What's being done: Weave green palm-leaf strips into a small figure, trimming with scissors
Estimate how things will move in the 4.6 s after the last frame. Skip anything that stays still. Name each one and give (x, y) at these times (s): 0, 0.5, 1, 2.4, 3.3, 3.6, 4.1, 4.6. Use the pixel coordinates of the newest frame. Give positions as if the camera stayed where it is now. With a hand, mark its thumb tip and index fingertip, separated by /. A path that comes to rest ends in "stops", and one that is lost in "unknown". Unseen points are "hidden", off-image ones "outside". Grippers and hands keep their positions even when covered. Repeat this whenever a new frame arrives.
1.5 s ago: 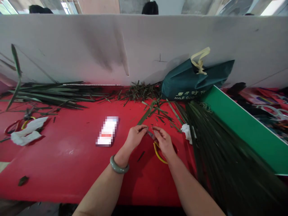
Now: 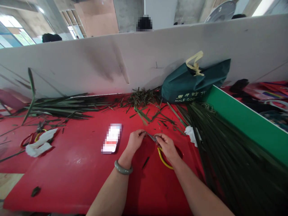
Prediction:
woven green palm-leaf figure: (141, 116) (140, 117) (141, 120) (134, 117) (140, 122) (142, 123) (146, 123) (147, 121)
scissors with yellow and red handles: (160, 146) (160, 146) (160, 146) (160, 144) (161, 143) (162, 141) (168, 137) (172, 136)
right hand: (156, 137)/(154, 136) (156, 137)/(154, 136) (156, 137)/(155, 136) (165, 150)/(160, 142) (159, 147)/(155, 146) (163, 143)/(156, 147) (169, 138)/(161, 141) (167, 138)/(168, 131)

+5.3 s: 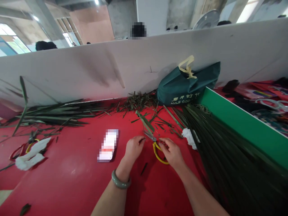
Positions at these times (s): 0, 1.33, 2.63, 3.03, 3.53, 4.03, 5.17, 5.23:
woven green palm-leaf figure: (145, 123) (140, 136) (145, 136) (147, 138) (147, 140) stops
left hand: (144, 140)/(146, 139) (139, 138)/(142, 145) (144, 142)/(146, 141) (145, 142)/(148, 142) (146, 143)/(148, 149) (145, 141)/(149, 144) (146, 140)/(150, 142) (146, 141)/(150, 142)
right hand: (161, 143)/(158, 139) (143, 140)/(140, 141) (150, 139)/(149, 140) (151, 138)/(150, 132) (150, 137)/(150, 140) (150, 139)/(147, 140) stops

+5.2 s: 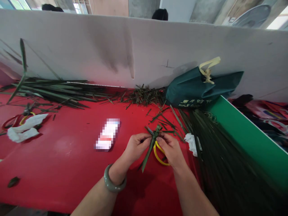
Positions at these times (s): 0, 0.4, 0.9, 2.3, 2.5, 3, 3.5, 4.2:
woven green palm-leaf figure: (153, 139) (147, 136) (145, 136) (146, 138) (146, 138) (140, 132) (151, 126) (149, 128)
left hand: (152, 139)/(155, 140) (146, 134)/(149, 134) (144, 132)/(147, 134) (144, 133)/(146, 134) (144, 133)/(146, 134) (138, 127)/(140, 130) (146, 133)/(148, 131) (146, 134)/(147, 133)
right hand: (157, 138)/(153, 136) (157, 135)/(152, 133) (146, 144)/(140, 142) unknown

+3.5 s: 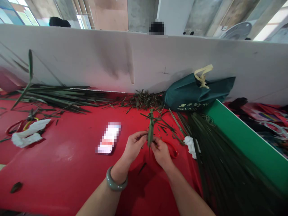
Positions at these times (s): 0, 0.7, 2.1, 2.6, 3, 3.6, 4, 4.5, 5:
woven green palm-leaf figure: (151, 129) (149, 131) (144, 132) (164, 130) (165, 130) (156, 136) (156, 126) stops
left hand: (147, 136)/(148, 134) (146, 137)/(148, 136) (143, 136)/(146, 136) (148, 140)/(151, 137) (148, 143)/(152, 142) (147, 141)/(150, 141) (148, 142)/(151, 143) stops
right hand: (150, 142)/(146, 141) (159, 141)/(152, 138) unknown

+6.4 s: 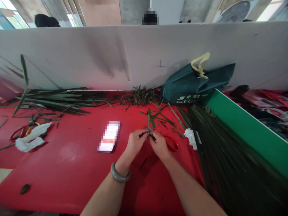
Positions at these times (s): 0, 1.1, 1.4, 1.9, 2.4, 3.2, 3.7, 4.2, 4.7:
woven green palm-leaf figure: (151, 122) (125, 113) (124, 115) (115, 113) (119, 112) (127, 113) (150, 123) (155, 125) (155, 128)
scissors with yellow and red handles: (159, 137) (156, 138) (163, 134) (147, 150) (150, 146) (160, 131) (160, 133) stops
left hand: (147, 134)/(149, 131) (133, 126)/(134, 124) (132, 126)/(133, 125) (125, 124)/(125, 122) (131, 125)/(132, 124) (136, 127)/(137, 126) (150, 135)/(152, 135) (153, 137)/(155, 137) (154, 139)/(156, 143)
right hand: (150, 136)/(146, 135) (161, 143)/(158, 136) (158, 140)/(156, 136) (148, 150)/(142, 159) (150, 144)/(145, 152) (160, 139)/(162, 130) (157, 140)/(155, 135) (154, 143)/(149, 142) (155, 144)/(152, 144)

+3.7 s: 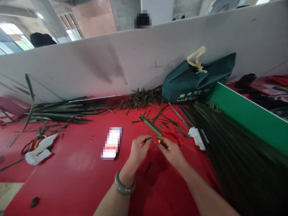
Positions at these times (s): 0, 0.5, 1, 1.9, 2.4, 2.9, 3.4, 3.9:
woven green palm-leaf figure: (150, 127) (156, 128) (156, 131) (156, 131) (158, 136) (161, 137) (163, 137) (170, 139)
left hand: (151, 139)/(153, 139) (153, 141)/(156, 140) (156, 143)/(158, 147) (155, 143)/(158, 144) (154, 142)/(158, 143) (159, 145)/(161, 148) (156, 142)/(158, 143) (159, 144)/(161, 140)
right hand: (159, 143)/(157, 138) (156, 147)/(151, 145) (158, 147)/(155, 147) (158, 146)/(155, 146) (157, 147)/(153, 147) (161, 142)/(157, 139) (160, 143)/(156, 139) (164, 142)/(160, 140)

